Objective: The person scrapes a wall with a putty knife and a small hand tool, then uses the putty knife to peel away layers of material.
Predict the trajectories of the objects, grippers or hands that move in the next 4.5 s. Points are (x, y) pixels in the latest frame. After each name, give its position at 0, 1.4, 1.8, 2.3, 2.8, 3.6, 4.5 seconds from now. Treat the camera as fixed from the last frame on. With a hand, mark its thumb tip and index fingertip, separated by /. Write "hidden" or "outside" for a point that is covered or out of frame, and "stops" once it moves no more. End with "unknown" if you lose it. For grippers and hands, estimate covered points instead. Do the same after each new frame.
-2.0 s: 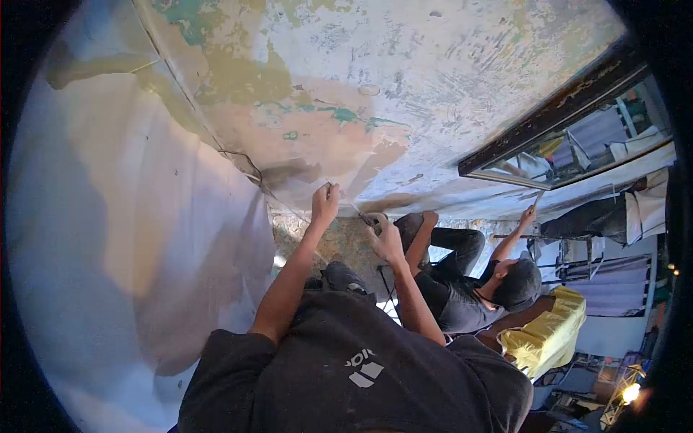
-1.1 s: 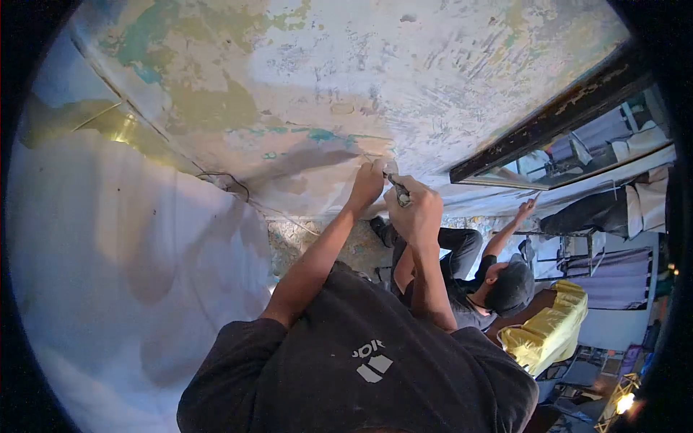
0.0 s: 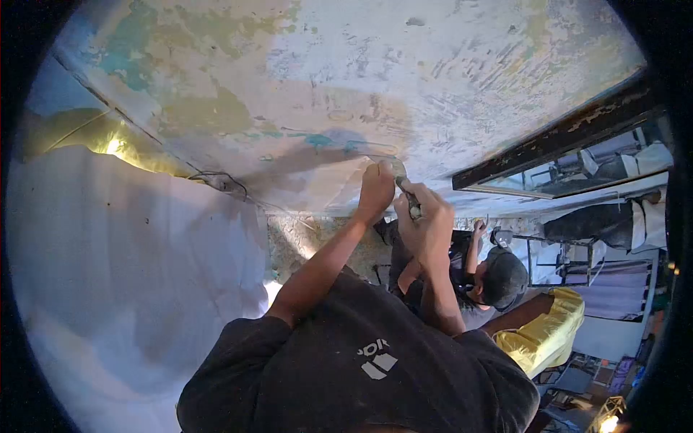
left hand: (388, 165)/(390, 168) (393, 174)/(392, 170) (389, 167)/(388, 168) (389, 171)/(388, 170) (393, 180)/(390, 177) (380, 169)/(382, 171) (380, 166)/(384, 173)

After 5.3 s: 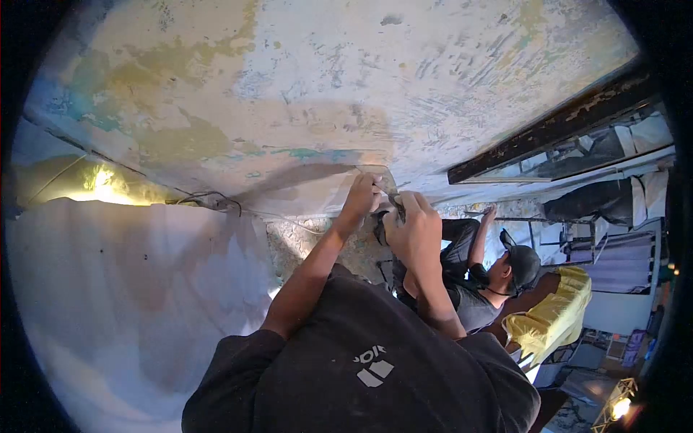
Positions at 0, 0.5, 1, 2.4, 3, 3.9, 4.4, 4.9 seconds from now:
putty knife with dark handle: (392, 194) (395, 194) (397, 190) (399, 191) (398, 190) (398, 187) (392, 199) (405, 200)
left hand: (377, 179)/(376, 187) (383, 196)/(381, 182) (385, 192)/(381, 179) (382, 187)/(379, 174) (378, 176)/(383, 181) (383, 184)/(378, 171) (372, 176)/(375, 185) (374, 186)/(367, 202)
right hand: (397, 211)/(401, 203) (403, 212)/(406, 201) (405, 206)/(407, 195) (409, 209)/(412, 201) (411, 206)/(412, 198) (405, 195)/(409, 193) (400, 220)/(407, 208) (424, 216)/(424, 201)

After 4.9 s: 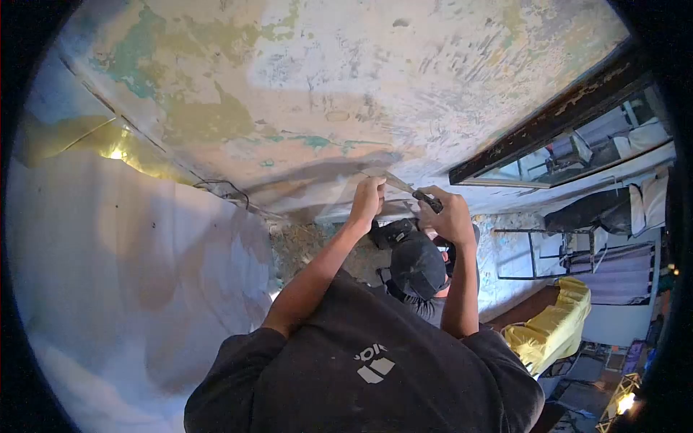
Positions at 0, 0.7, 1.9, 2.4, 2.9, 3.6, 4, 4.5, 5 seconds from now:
putty knife with dark handle: (409, 189) (421, 175) (421, 174) (424, 177) (418, 175) (420, 180) (424, 178) (417, 179) (423, 180)
left hand: (380, 177)/(374, 191) (385, 170)/(379, 183) (408, 168)/(400, 176) (409, 166)/(400, 173) (401, 168)/(396, 176) (404, 169)/(398, 180) (405, 164)/(399, 173) (401, 161)/(397, 171) (405, 166)/(400, 177)
right hand: (426, 204)/(426, 190) (438, 186)/(437, 179) (441, 186)/(441, 179) (440, 188)/(442, 183) (436, 186)/(439, 183) (439, 192)/(443, 190) stops

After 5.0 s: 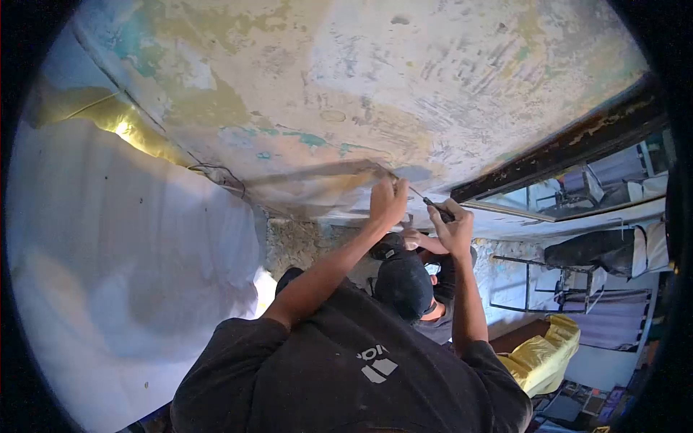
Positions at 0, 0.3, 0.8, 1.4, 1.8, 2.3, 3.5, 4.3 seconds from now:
putty knife with dark handle: (419, 195) (409, 196) (414, 193) (412, 194) (409, 192) (393, 190) stops
left hand: (402, 177)/(396, 188) (392, 175)/(387, 183) (395, 174)/(389, 187) (391, 174)/(386, 188) (387, 170)/(385, 185) (369, 175)/(372, 189) (383, 184)/(382, 183) (386, 186)/(382, 182)
right hand: (430, 206)/(439, 211) (421, 207)/(428, 213) (424, 207)/(433, 213) (421, 206)/(433, 213) (420, 206)/(433, 213) (405, 201)/(420, 206) (389, 200)/(394, 198) (397, 194)/(398, 195)

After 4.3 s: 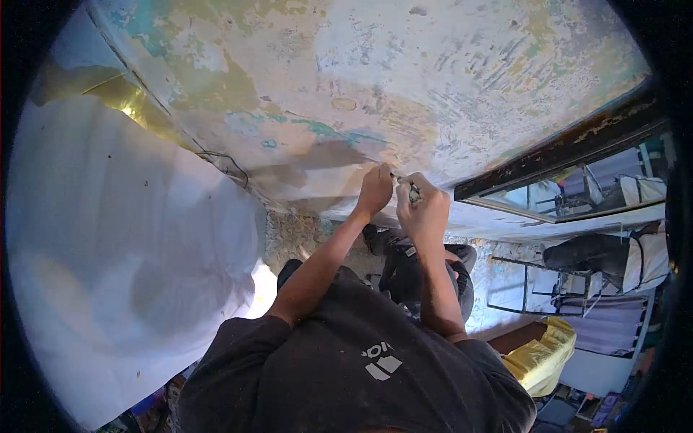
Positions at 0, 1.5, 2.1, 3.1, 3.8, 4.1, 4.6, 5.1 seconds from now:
left hand: (392, 178)/(388, 174) (384, 172)/(385, 176) (385, 176)/(380, 179) (380, 168)/(384, 175) (383, 177)/(382, 174) (378, 177)/(381, 175) (379, 174)/(380, 171) (382, 179)/(379, 172)
right hand: (405, 184)/(406, 185) (404, 196)/(407, 196) (408, 206)/(407, 201) (403, 195)/(405, 195) (399, 189)/(405, 190) (397, 190)/(404, 190) (398, 189)/(404, 191) (390, 193)/(397, 195)

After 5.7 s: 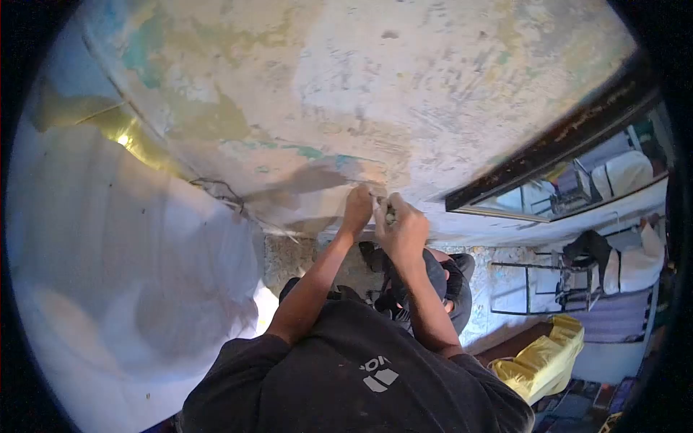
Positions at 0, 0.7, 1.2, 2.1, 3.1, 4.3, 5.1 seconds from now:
left hand: (373, 196)/(369, 192) (369, 203)/(367, 193) (361, 187)/(368, 196) (364, 189)/(367, 196) (366, 198)/(366, 194) stops
right hand: (381, 207)/(390, 210) (376, 217)/(384, 213) (378, 219)/(385, 216) (378, 221)/(385, 219) (381, 224)/(388, 223) stops

